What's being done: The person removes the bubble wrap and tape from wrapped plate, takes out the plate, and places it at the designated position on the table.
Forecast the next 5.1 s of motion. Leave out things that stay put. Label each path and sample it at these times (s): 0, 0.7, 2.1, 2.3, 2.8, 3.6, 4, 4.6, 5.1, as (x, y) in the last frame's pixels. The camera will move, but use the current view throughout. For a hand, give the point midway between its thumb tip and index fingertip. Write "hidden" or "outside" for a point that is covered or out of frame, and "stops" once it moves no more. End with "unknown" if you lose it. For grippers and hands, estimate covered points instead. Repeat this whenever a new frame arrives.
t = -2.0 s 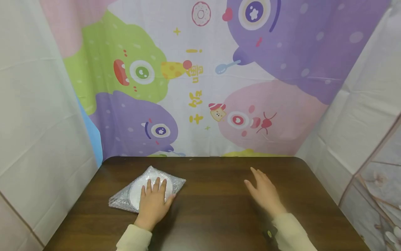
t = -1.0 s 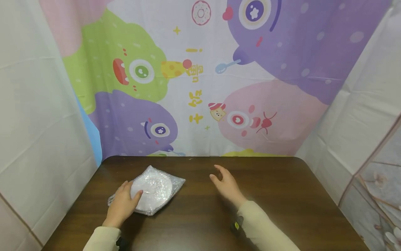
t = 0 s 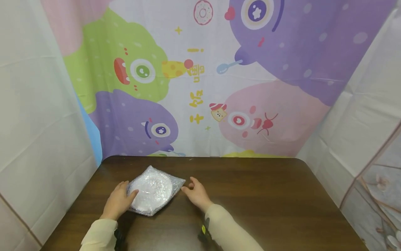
white printed plate: (150, 192) (150, 192) (158, 195) (161, 196) (166, 197) (178, 198) (187, 200) (197, 202) (203, 203)
clear bubble wrap sheet: (150, 191) (151, 191) (159, 194) (161, 195) (167, 197) (179, 199) (188, 200) (198, 202) (203, 204)
left hand: (134, 183) (135, 185) (143, 187) (145, 188) (150, 189) (162, 191) (170, 192) (180, 193) unknown
right hand: (186, 179) (180, 182) (188, 183) (190, 184) (195, 186) (207, 188) (215, 190) (225, 193) (231, 196)

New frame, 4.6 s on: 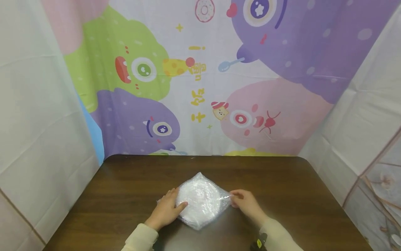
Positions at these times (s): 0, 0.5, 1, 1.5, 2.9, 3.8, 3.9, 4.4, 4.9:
white printed plate: (199, 201) (205, 202) (210, 203) stops
clear bubble wrap sheet: (200, 201) (206, 202) (210, 204) (208, 203) stops
right hand: (227, 192) (233, 194) (238, 195) (238, 194) (228, 191) (228, 192) unknown

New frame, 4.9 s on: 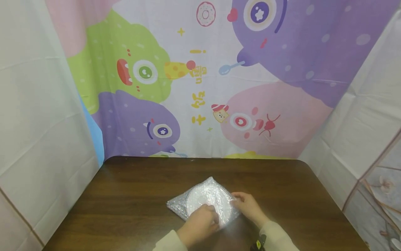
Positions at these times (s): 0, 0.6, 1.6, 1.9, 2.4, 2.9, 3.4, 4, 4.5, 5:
left hand: (214, 221) (214, 219) (214, 214) (215, 213) (214, 210) (212, 205) (214, 205) (213, 205) (202, 196) (186, 189)

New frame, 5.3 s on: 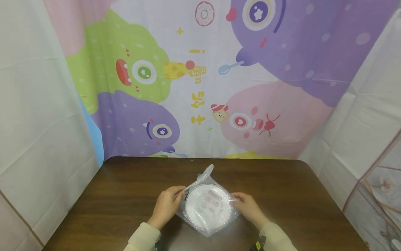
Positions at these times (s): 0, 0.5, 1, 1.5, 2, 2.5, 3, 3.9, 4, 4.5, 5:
clear bubble wrap sheet: (207, 204) (205, 201) (202, 199) stops
left hand: (184, 187) (179, 180) (174, 178) (171, 178) (171, 173) (186, 175) (190, 183) (186, 187) (185, 188) (184, 201) (185, 203)

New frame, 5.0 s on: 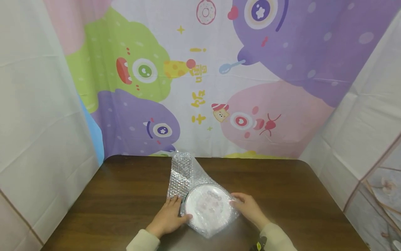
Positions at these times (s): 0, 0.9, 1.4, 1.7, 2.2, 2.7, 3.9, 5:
clear bubble wrap sheet: (200, 198) (200, 199) (200, 199) (201, 198) (203, 197) (207, 194) stops
right hand: (227, 195) (221, 192) (223, 195) (225, 191) (229, 185) (235, 181) (239, 176) (234, 176)

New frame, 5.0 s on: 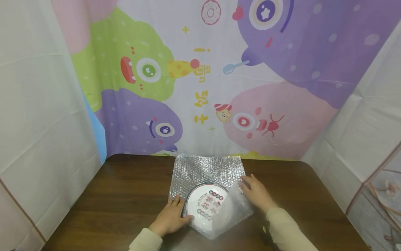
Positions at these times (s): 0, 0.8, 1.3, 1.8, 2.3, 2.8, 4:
clear bubble wrap sheet: (210, 193) (210, 194) (211, 194) (212, 196) (213, 198) (212, 200) (212, 201)
right hand: (236, 177) (235, 180) (243, 186) (249, 197) (248, 214) (244, 225) (243, 227)

